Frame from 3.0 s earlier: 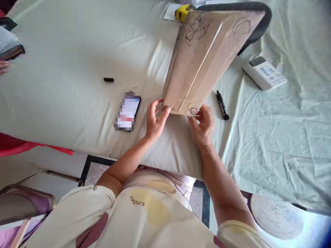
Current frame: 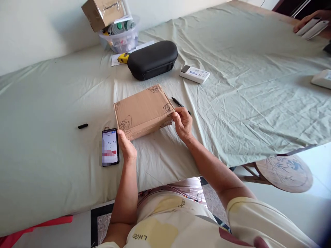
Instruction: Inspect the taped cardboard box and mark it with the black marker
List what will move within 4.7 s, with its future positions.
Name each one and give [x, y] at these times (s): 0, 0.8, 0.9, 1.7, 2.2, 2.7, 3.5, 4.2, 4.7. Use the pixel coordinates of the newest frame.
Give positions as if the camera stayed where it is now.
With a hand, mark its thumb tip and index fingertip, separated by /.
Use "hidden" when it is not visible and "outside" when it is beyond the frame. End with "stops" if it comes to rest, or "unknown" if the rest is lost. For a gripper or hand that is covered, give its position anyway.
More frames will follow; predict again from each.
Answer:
taped cardboard box with black scribbles: [144, 112] [146, 106] [146, 106] [152, 103] [151, 103] [149, 105] [149, 109] [145, 109] [146, 110]
left hand: [116, 130]/[119, 121] [140, 126]/[126, 118] [141, 127]/[124, 118] [134, 131]/[125, 124] [141, 130]/[125, 121] [140, 130]/[125, 122] [132, 128]/[124, 124] [130, 128]/[119, 123] [149, 128]/[120, 125]
right hand: [175, 111]/[171, 114] [170, 110]/[169, 110] [168, 112]/[169, 109] [178, 112]/[181, 104] [169, 115]/[171, 107] [168, 115]/[171, 110] [173, 111]/[174, 109] [168, 115]/[171, 105] [153, 127]/[167, 106]

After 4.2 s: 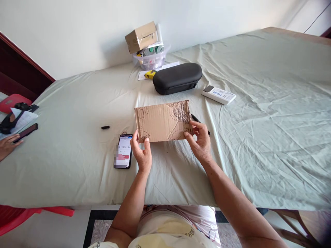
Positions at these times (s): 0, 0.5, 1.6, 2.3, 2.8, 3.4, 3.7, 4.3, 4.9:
left hand: [145, 138]/[136, 131] [164, 141]/[137, 132] [165, 143]/[146, 128] [168, 146]/[157, 132] [160, 143]/[158, 133] [155, 138]/[150, 131] [153, 138]/[149, 130] [161, 141]/[144, 131] [154, 140]/[140, 130]
right hand: [185, 132]/[189, 123] [168, 140]/[185, 123] [178, 141]/[177, 138] [177, 140]/[171, 131] [189, 128]/[189, 128] [180, 134]/[182, 134] [178, 138]/[181, 139] [167, 142]/[178, 139] [173, 140]/[174, 143]

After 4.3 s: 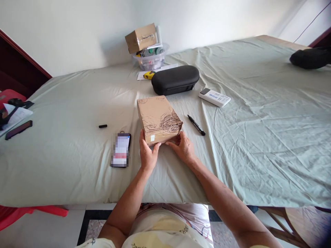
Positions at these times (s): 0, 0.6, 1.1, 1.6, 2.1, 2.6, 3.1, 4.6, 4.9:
left hand: [159, 140]/[141, 130] [151, 139]/[138, 129] [152, 142]/[149, 133] [159, 146]/[161, 137] [164, 151]/[173, 144] [160, 148]/[167, 143] [153, 146]/[158, 140] [145, 136]/[142, 136] [145, 136]/[142, 138]
right hand: [164, 141]/[175, 139] [170, 140]/[171, 143] [189, 130]/[190, 121] [171, 145]/[180, 128] [179, 141]/[186, 133] [186, 134]/[186, 130] [181, 133]/[178, 133] [172, 137]/[175, 126] [172, 138]/[174, 126]

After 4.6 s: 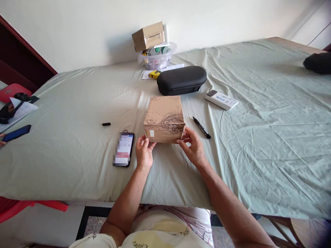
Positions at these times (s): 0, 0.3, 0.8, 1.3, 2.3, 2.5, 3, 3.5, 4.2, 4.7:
taped cardboard box with black scribbles: [164, 119] [163, 118] [172, 117] [171, 119] [176, 116] [174, 114] [168, 112] [171, 113] [165, 118] [169, 116]
left hand: [149, 137]/[146, 136] [149, 136]/[145, 138] [161, 141]/[156, 141] [166, 145]/[155, 141] [159, 142]/[151, 132] [167, 146]/[158, 133] [170, 148]/[158, 133] [173, 151]/[163, 136] [172, 151]/[175, 147] [171, 149]/[167, 137]
right hand: [176, 139]/[180, 128] [176, 139]/[179, 127] [180, 139]/[191, 123] [173, 143]/[189, 124] [184, 137]/[189, 126] [177, 139]/[181, 133] [183, 135]/[184, 134] [185, 136]/[188, 133] [181, 140]/[179, 137] [180, 142]/[179, 139]

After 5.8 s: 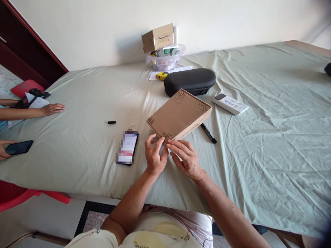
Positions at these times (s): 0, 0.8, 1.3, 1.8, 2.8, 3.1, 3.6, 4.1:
taped cardboard box with black scribbles: [179, 116] [184, 118] [178, 118] [178, 125] [178, 125] [179, 125] [182, 125] [181, 122]
left hand: [165, 145]/[164, 138] [160, 143]/[159, 137] [159, 140]/[151, 131] [165, 143]/[146, 131] [166, 145]/[166, 134] [165, 145]/[167, 133] [165, 146]/[168, 134] [162, 144]/[155, 130]
right hand: [173, 152]/[167, 145] [204, 134]/[215, 121] [195, 134]/[200, 131] [196, 139]/[205, 137] [196, 140]/[205, 132] [198, 140]/[200, 132] [183, 143]/[176, 137] [202, 136]/[209, 129]

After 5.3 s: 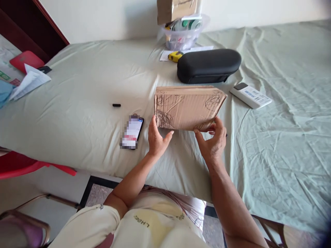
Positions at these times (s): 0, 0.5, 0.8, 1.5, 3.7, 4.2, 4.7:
left hand: [172, 130]/[153, 115] [172, 127]/[152, 112] [172, 129]/[150, 112] [159, 126]/[152, 112] [175, 138]/[180, 127] [176, 138]/[181, 125] [168, 134]/[171, 121]
right hand: [194, 131]/[213, 116] [187, 131]/[214, 116] [193, 129]/[212, 116] [203, 131]/[216, 117] [185, 137]/[209, 119] [210, 134]/[217, 118] [203, 131]/[204, 124]

